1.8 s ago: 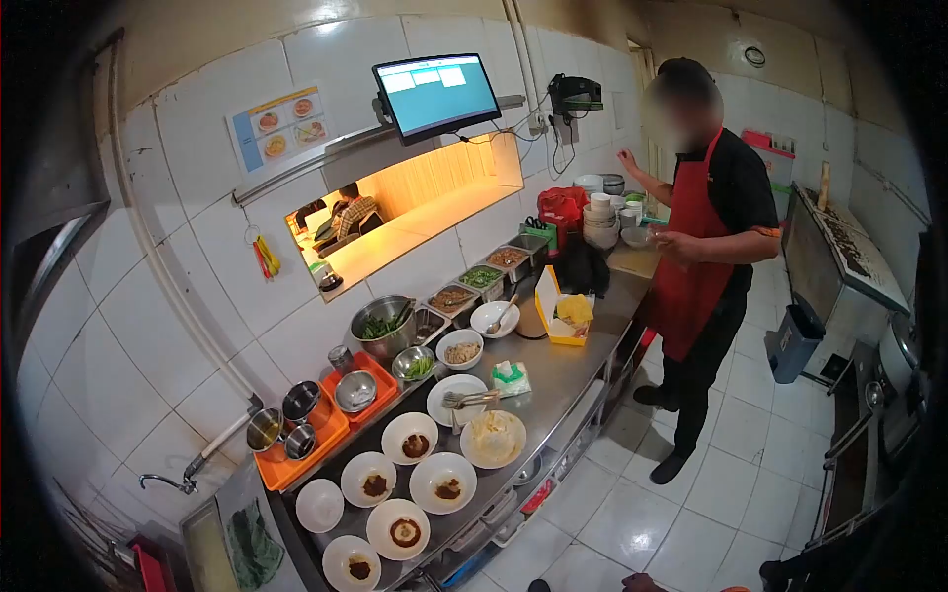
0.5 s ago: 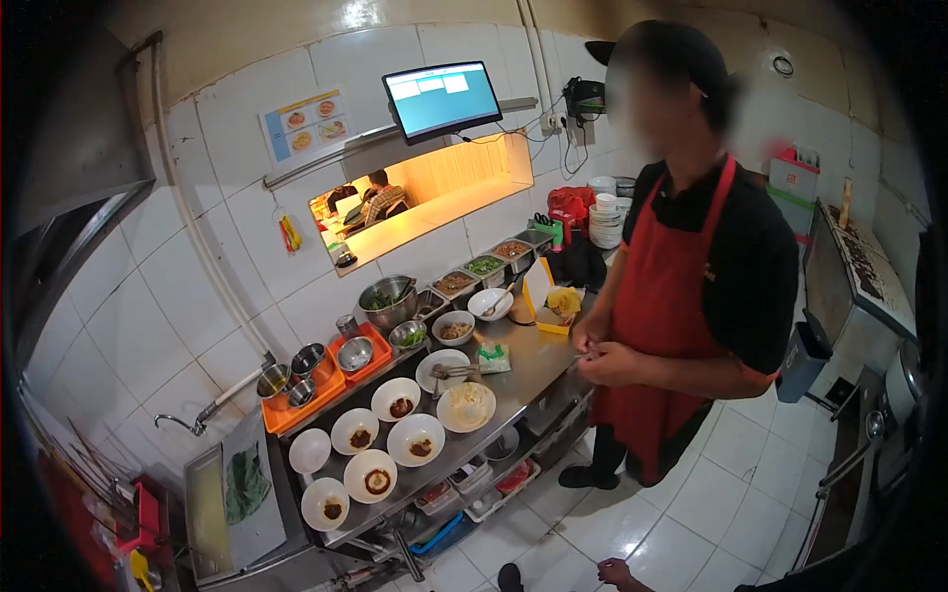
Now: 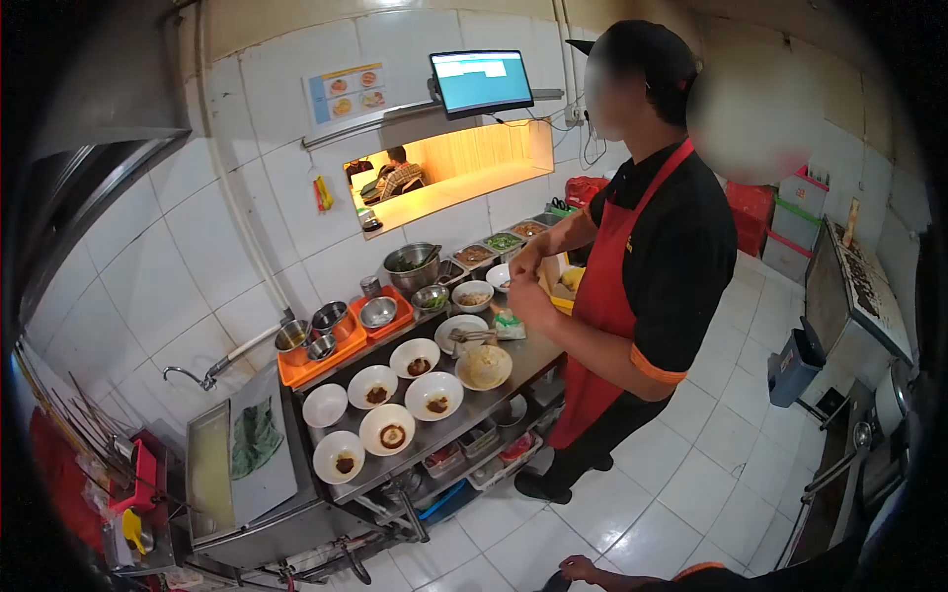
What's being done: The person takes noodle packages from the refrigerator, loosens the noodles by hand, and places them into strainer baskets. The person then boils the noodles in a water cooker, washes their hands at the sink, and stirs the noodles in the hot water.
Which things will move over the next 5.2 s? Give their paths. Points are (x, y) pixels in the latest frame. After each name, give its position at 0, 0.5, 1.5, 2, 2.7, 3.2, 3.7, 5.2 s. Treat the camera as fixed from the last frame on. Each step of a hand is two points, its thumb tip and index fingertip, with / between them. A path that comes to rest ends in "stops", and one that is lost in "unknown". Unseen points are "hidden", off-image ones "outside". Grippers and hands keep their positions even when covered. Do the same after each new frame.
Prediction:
long-handled noodle strainer basket: hidden hidden (172, 480) (139, 501) hidden hidden hidden hidden

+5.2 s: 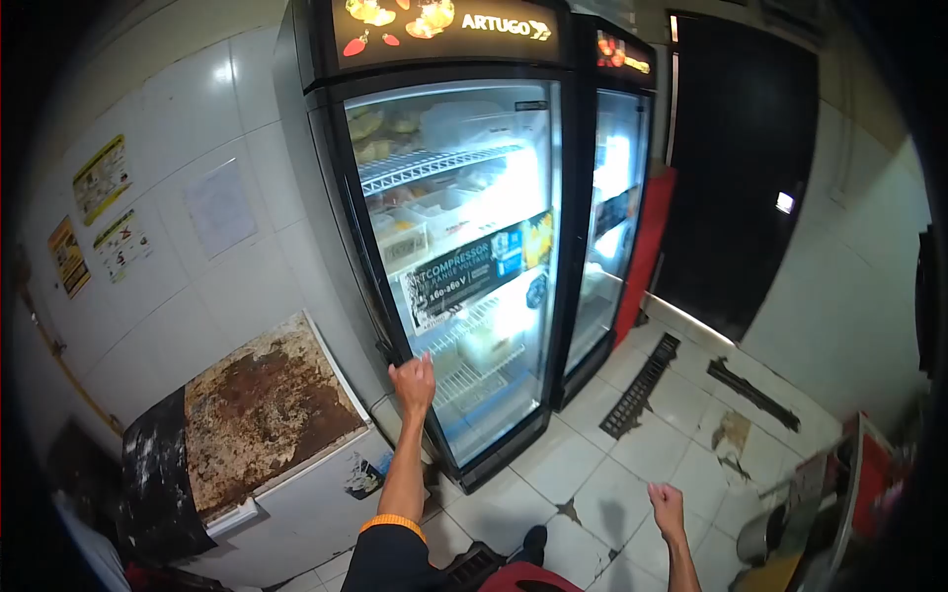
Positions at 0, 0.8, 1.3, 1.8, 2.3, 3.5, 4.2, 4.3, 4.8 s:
glass refrigerator door: (467, 274) (646, 194) (646, 194) (646, 194) (581, 294) (540, 197) hidden hidden hidden
small plastic-wrapped food packet: hidden hidden hidden hidden hidden (429, 202) outside outside hidden
left hand: (427, 358)/(423, 378) (436, 217)/(434, 216) (452, 221)/(444, 223) (452, 200)/(445, 202) (435, 214)/(430, 211) (436, 204)/(429, 203) outside outside unknown
right hand: (647, 489)/(653, 504) (625, 373)/(620, 361) (614, 342)/(611, 330) (584, 315)/(590, 290) (584, 406)/(600, 374) (528, 385)/(515, 360) (291, 313)/(305, 303) (262, 312)/(279, 302) unknown

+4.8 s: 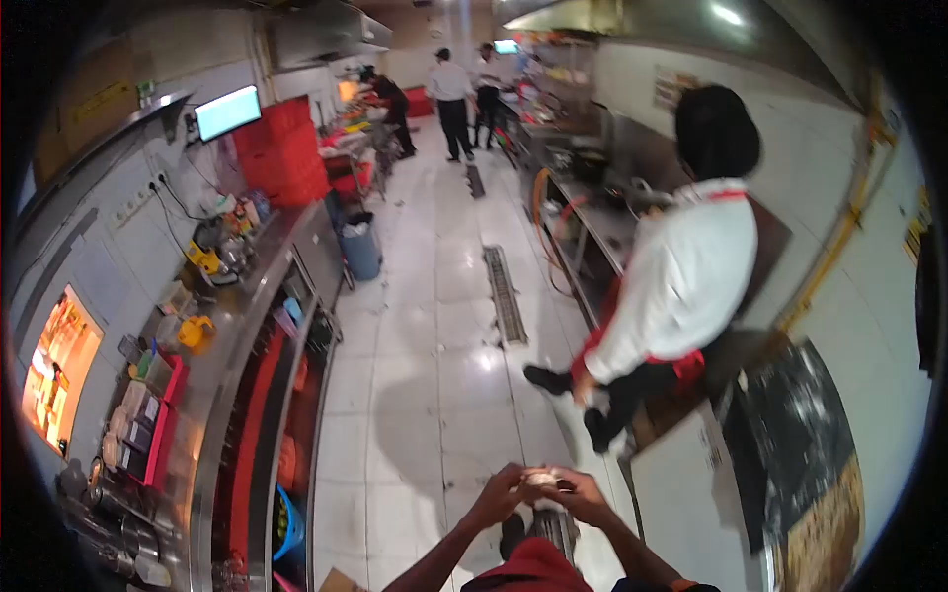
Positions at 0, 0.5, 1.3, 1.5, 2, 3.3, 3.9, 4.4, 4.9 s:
small plastic-wrapped food packet: (541, 480) (395, 278) (402, 165) (410, 145) (431, 126) (432, 96) (425, 90) stops
left hand: (535, 486)/(538, 468) (391, 279)/(392, 279) (402, 161)/(403, 167) (408, 142)/(412, 147) (430, 125)/(433, 127) (416, 135)/(416, 138) (406, 135)/(406, 138) (407, 132)/(407, 134) (397, 127)/(397, 129)
right hand: (547, 489)/(544, 475) (400, 272)/(400, 275) (408, 151)/(409, 155) (412, 144)/(413, 146) (432, 126)/(433, 127) (434, 95)/(433, 96) (426, 89)/(426, 90) stops

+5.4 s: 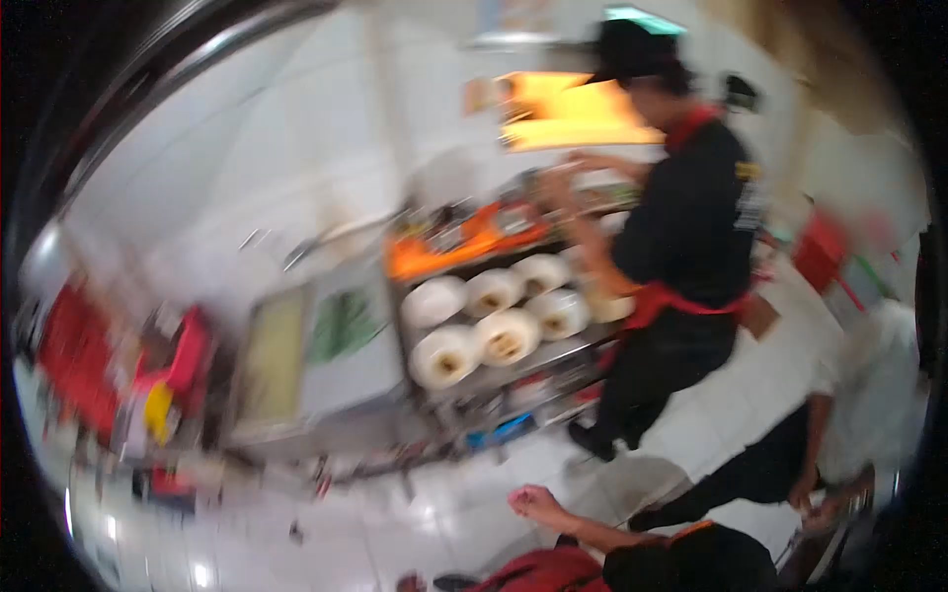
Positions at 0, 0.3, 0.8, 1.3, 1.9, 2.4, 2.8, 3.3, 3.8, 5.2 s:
translucent plastic container lid: (138, 426) (138, 426) (138, 426) (136, 423) (124, 419) (117, 416) (116, 417) (127, 417) (142, 420) (138, 420)
yellow wonton wrapper: hidden hidden hidden hidden hidden hidden (140, 412) (130, 408) (137, 394) (137, 354)
left hand: (414, 573)/(418, 575) outside outside (121, 450)/(130, 452) (116, 425)/(121, 422) (108, 420)/(113, 417) (108, 422)/(112, 418) (115, 420)/(120, 418) (129, 423)/(136, 422) (118, 427)/(116, 423)
right hand: (519, 495)/(517, 495) (335, 535)/(336, 534) (160, 482)/(164, 486) (142, 438)/(148, 440) (121, 424)/(125, 419) (136, 419)/(135, 408) (138, 417)/(139, 411) (131, 406)/(133, 406) (138, 395)/(142, 393) (139, 356)/(136, 349)

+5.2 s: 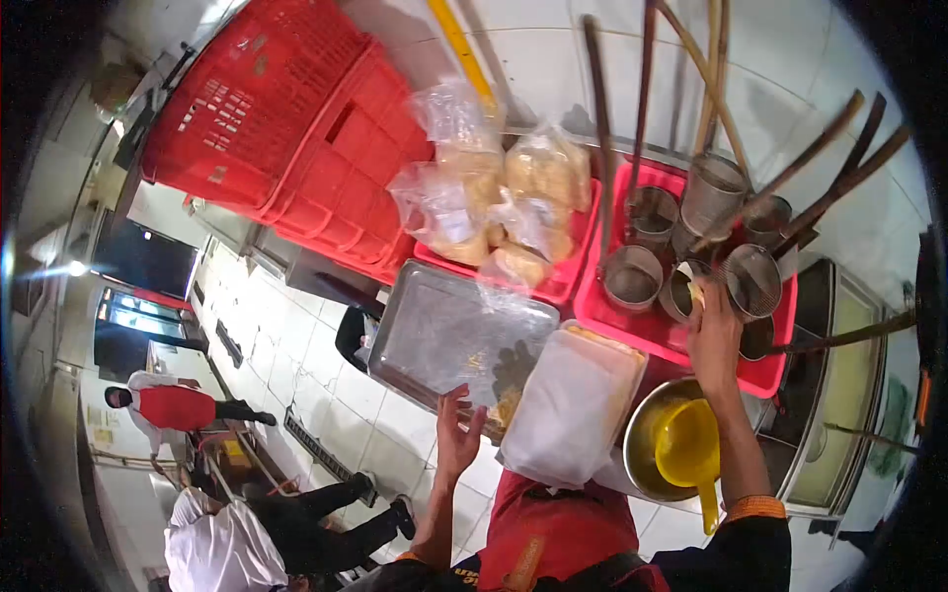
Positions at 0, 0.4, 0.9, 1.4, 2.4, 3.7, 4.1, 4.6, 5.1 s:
yellow wonton wrapper: (690, 287) (675, 295) (675, 375) hidden hidden hidden hidden hidden hidden
clear plastic bag of noodles: (443, 215) (443, 215) (443, 215) (443, 215) (472, 243) (437, 362) (425, 352) (427, 364) (414, 358)
left hand: (482, 410)/(468, 390) (430, 365)/(428, 353) (514, 394)/(523, 377) (462, 389)/(469, 371) (370, 243)/(371, 244) (399, 351)/(416, 339) (380, 348)/(404, 327) (376, 362)/(407, 337) (364, 341)/(403, 322)
right hand: (702, 302)/(701, 280) (687, 331)/(692, 302) (681, 392)/(701, 375) (709, 312)/(729, 284) (420, 288)/(446, 269) (449, 360)/(441, 360) (444, 368)/(441, 359) (451, 363)/(446, 354) (440, 364)/(438, 350)

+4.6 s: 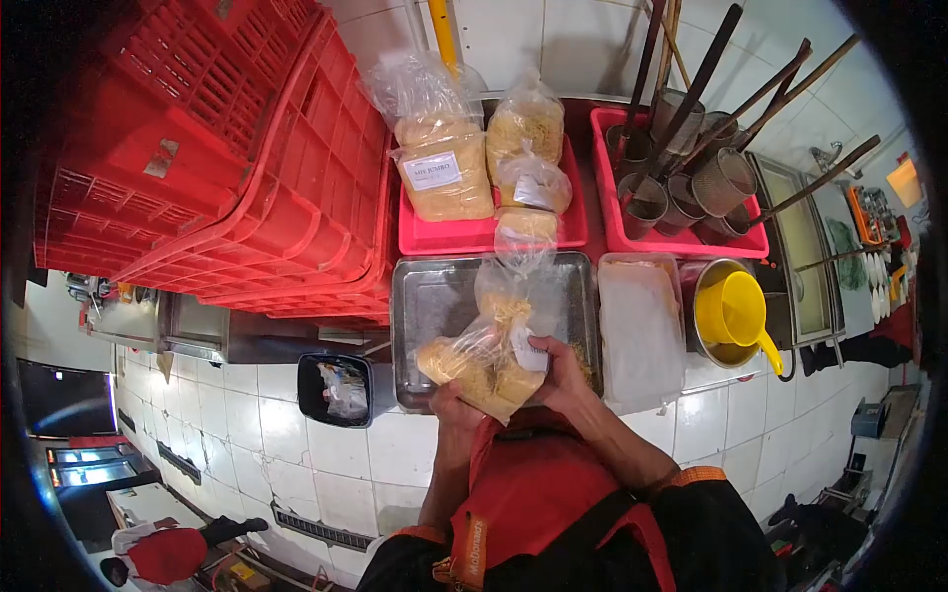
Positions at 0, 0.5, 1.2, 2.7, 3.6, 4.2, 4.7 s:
clear plastic bag of noodles: (489, 360) (480, 358) (487, 366) (446, 221) (431, 256) stops
portion of raw yellow noodles: (505, 308) (497, 319) (516, 322) (499, 350) (527, 330) (519, 335) (515, 353)
left hand: (450, 379)/(464, 338) (431, 360)/(459, 319) (443, 357)/(465, 333) (412, 274)/(407, 262) (525, 336)/(523, 320) (508, 336)/(512, 321) (507, 347)/(499, 314)
right hand: (533, 340)/(514, 337) (532, 342)/(511, 333) (544, 329)/(537, 329) (493, 359)/(483, 331) (536, 335)/(539, 309) (539, 335)/(537, 311) (537, 352)/(525, 324)

